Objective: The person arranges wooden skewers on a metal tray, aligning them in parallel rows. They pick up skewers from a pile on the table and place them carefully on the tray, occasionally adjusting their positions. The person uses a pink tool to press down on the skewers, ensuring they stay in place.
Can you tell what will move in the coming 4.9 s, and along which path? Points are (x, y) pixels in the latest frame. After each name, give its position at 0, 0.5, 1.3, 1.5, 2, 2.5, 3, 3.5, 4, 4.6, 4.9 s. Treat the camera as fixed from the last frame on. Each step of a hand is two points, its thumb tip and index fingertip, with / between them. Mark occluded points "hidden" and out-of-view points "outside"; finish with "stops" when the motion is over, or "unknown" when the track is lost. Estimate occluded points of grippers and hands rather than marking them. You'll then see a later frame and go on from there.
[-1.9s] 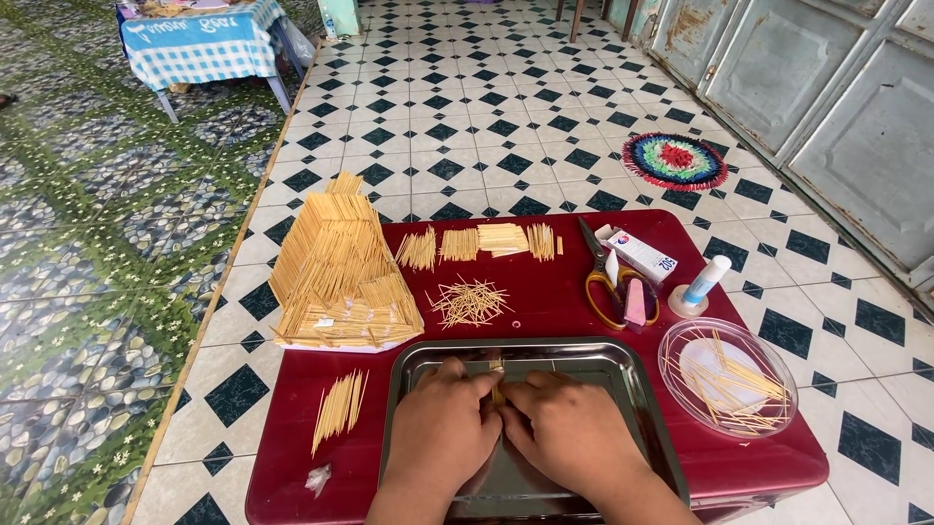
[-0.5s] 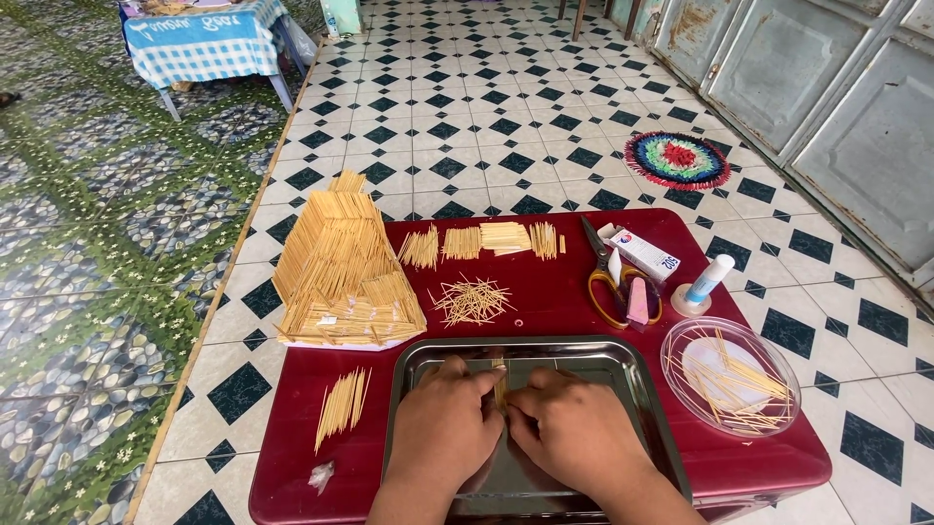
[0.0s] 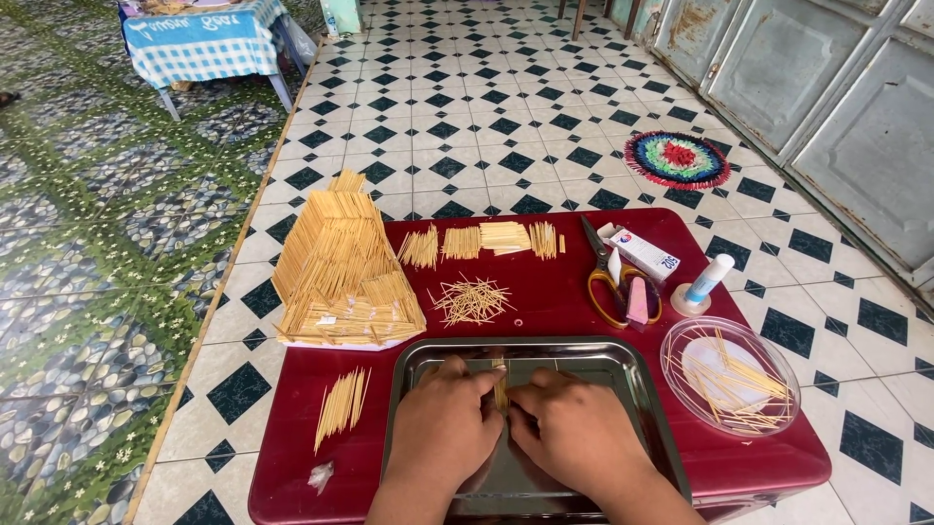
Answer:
right hand: (514, 411)/(523, 411) (515, 414)/(516, 412) (534, 405)/(537, 419) (541, 407)/(547, 421) (535, 404)/(548, 408) (534, 404)/(544, 408) (537, 404)/(544, 408) (534, 404)/(548, 407) (535, 404)/(543, 410) (542, 406)/(548, 408) (545, 406)/(544, 413)

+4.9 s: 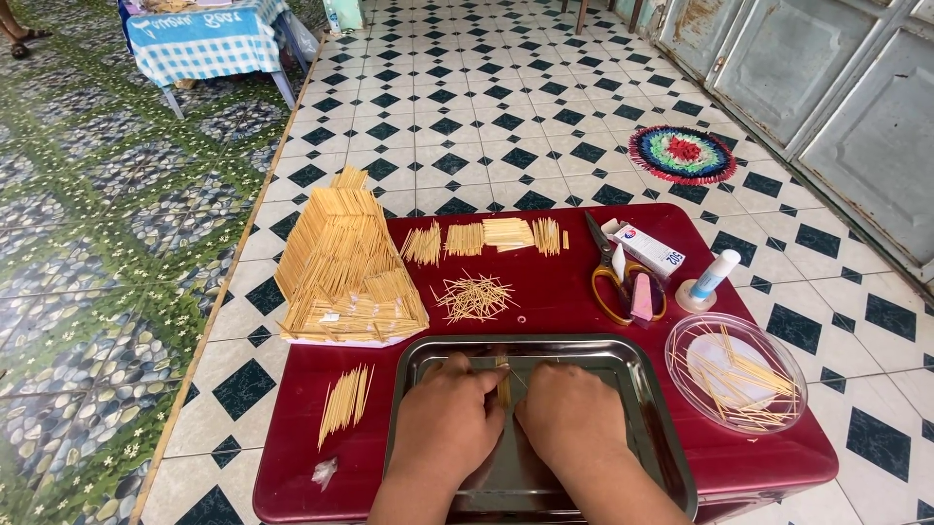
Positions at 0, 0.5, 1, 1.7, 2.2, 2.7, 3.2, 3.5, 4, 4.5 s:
pink sanding block: (641, 296) (641, 296) (641, 296) (641, 296) (642, 291) (609, 305) (541, 349) (528, 361) (549, 333) (523, 359)
single wooden skewer: (518, 378) (531, 404) (528, 428) (503, 373) (508, 363) (519, 356) (508, 361) (515, 347) (511, 362) (495, 371)
left hand: (495, 405)/(504, 371) (494, 405)/(504, 370) (492, 403)/(506, 364) (520, 380)/(527, 386) (516, 375)/(523, 378) (521, 377)/(524, 377) (508, 376)/(516, 379) (508, 375)/(520, 382) (500, 377)/(511, 395) (492, 374)/(498, 373)
right hand: (548, 403)/(546, 410) (559, 429)/(565, 432) (558, 443)/(566, 443) (519, 401)/(529, 415) (639, 285)/(669, 294) (613, 334)/(612, 302) (552, 372)/(539, 334) (548, 371)/(520, 331) (558, 353)/(548, 326) (535, 376)/(515, 367)

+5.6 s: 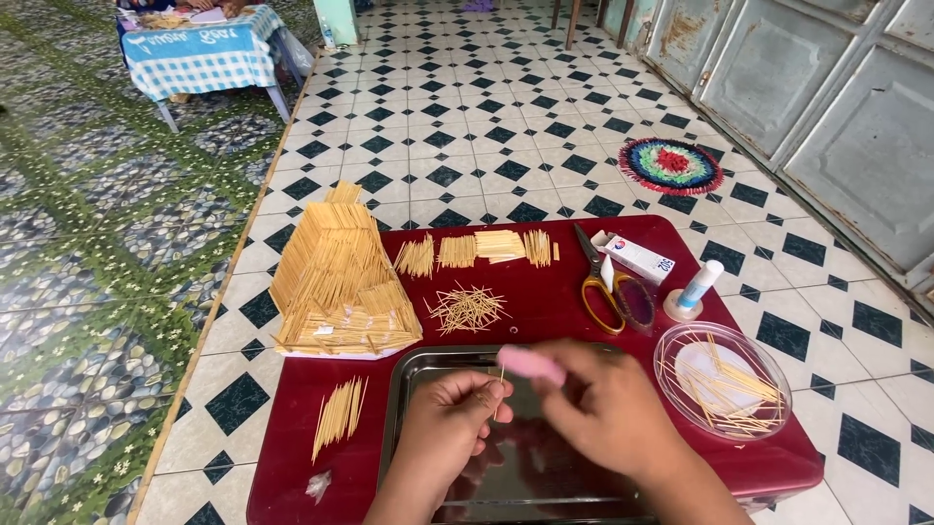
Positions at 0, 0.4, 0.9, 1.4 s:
pink sanding block: (531, 365) (637, 360) (656, 387) (629, 330)
single wooden skewer: (501, 379) (485, 369) (482, 365) (474, 363)
left hand: (500, 388)/(514, 395) (489, 374)/(497, 383) (484, 374)/(493, 382) (477, 373)/(485, 379)
right hand: (541, 385)/(526, 360) (628, 354)/(665, 405) (666, 416)/(675, 415) (621, 330)/(640, 343)

